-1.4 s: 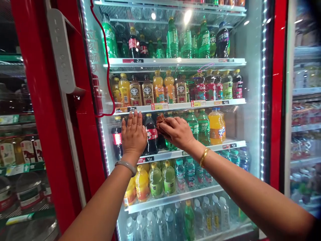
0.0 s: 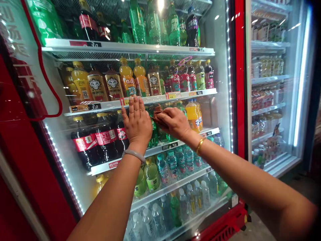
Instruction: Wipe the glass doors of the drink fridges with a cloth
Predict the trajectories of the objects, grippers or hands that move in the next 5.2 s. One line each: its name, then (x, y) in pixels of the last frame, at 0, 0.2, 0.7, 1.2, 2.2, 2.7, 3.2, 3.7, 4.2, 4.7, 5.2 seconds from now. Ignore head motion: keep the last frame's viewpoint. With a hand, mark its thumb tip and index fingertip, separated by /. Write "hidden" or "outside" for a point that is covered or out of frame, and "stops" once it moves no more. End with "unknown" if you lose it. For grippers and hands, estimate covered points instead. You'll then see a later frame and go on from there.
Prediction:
brown cloth: (158, 113) (161, 102) (158, 99) (160, 104) (161, 104) (157, 107) (159, 102) (163, 108) (163, 111) (155, 110) (171, 101)
left hand: (147, 114)/(141, 97) (147, 114)/(141, 98) (150, 117)/(148, 100) stops
right hand: (158, 120)/(157, 114) (160, 108)/(161, 100) (160, 106)/(159, 98) (162, 112)/(161, 103) (164, 113)/(162, 105) (160, 114)/(159, 106) (162, 112)/(161, 104) (168, 118)/(164, 110) (168, 118)/(164, 110) (159, 118)/(156, 111) (173, 111)/(169, 103)

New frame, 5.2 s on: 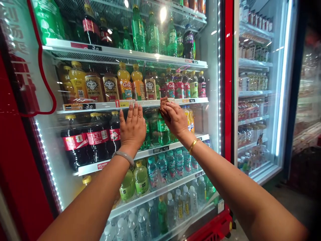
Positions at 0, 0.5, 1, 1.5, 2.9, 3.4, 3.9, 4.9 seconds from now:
brown cloth: (164, 107) (173, 109) (174, 117) (178, 120) (190, 117) (192, 120) (202, 118) (204, 131)
left hand: (144, 120)/(141, 105) (166, 115)/(166, 101) (167, 119)/(169, 105) (168, 119)/(170, 106) (177, 124)/(176, 111) (179, 127)/(183, 115) (179, 128)/(183, 115) (180, 141)/(183, 128)
right hand: (165, 116)/(162, 108) (173, 116)/(172, 108) (175, 122)/(174, 114) (178, 121)/(178, 113) (188, 120)/(189, 113) (190, 123)/(191, 116) (199, 123)/(200, 115) (201, 135)/(203, 127)

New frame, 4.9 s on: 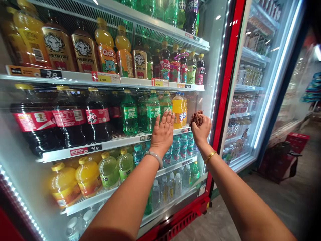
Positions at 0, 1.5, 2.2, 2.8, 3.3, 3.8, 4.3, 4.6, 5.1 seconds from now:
brown cloth: (196, 120) (169, 129) (149, 147) (143, 141) (133, 139) (118, 140) (100, 147) (78, 165) (73, 177)
left hand: (170, 129)/(174, 115) (143, 143)/(145, 127) (132, 147)/(131, 130) (117, 151)/(119, 133) (109, 150)/(108, 132) (102, 155)/(100, 135) (73, 166)/(69, 146) (69, 169)/(69, 149) (59, 183)/(56, 162)
right hand: (192, 124)/(195, 116) (169, 134)/(172, 125) (149, 150)/(149, 142) (139, 146)/(140, 138) (129, 144)/(130, 136) (113, 150)/(114, 141) (94, 157)/(97, 146) (77, 173)/(75, 164) (73, 182)/(71, 174)

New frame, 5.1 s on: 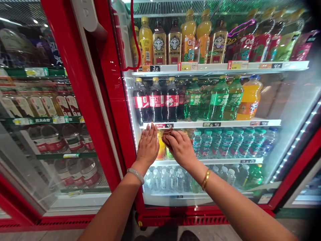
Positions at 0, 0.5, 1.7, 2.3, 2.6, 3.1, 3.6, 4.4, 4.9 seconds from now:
brown cloth: (167, 137) (157, 144) (176, 143) (187, 144) (198, 143) (211, 142) (219, 141) (224, 150) (229, 148)
left hand: (156, 139)/(156, 126) (147, 149)/(146, 137) (164, 153)/(161, 142) (179, 154)/(177, 142) (187, 153)/(186, 141) (195, 151)/(196, 138) (201, 153)/(203, 141) (213, 149)/(215, 137) (218, 150)/(219, 137)
right hand: (167, 141)/(166, 135) (157, 149)/(155, 143) (175, 150)/(176, 144) (187, 150)/(187, 144) (196, 149)/(198, 143) (208, 147)/(211, 140) (216, 147)/(219, 140) (224, 153)/(226, 146) (228, 151)/(231, 145)

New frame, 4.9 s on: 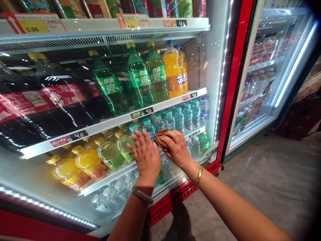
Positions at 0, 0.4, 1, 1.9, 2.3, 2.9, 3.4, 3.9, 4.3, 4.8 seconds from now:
brown cloth: (161, 139) (168, 133) (183, 129) (188, 132) (188, 125) (184, 135) (186, 129) (183, 133) (186, 136) (184, 137)
left hand: (154, 145)/(144, 131) (163, 143)/(157, 129) (173, 138)/(171, 124) (175, 138)/(172, 124) (175, 138)/(172, 124) (175, 137)/(173, 124) (176, 137)/(174, 125) (176, 138)/(174, 126) stops
right hand: (162, 142)/(161, 135) (167, 138)/(167, 130) (180, 132)/(182, 125) (184, 137)/(185, 130) (186, 130)/(188, 123) (183, 135)/(184, 129) (186, 132)/(186, 124) (183, 136)/(183, 130) (186, 136)/(186, 129) (185, 138)/(186, 132)

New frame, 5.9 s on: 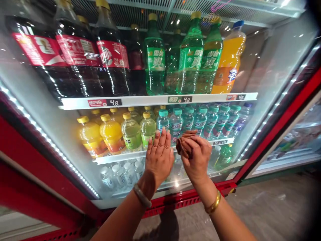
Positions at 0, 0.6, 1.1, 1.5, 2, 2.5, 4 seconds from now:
brown cloth: (185, 144) (157, 146) (140, 145) (119, 133) (73, 87) outside hidden
left hand: (169, 150)/(169, 134) (144, 148)/(140, 133) (132, 150)/(127, 134) (116, 145)/(105, 128) (68, 109)/(41, 71) unknown
right hand: (181, 150)/(183, 143) (157, 146)/(157, 139) (142, 147)/(140, 140) (121, 140)/(118, 132) (72, 104)/(53, 87) unknown

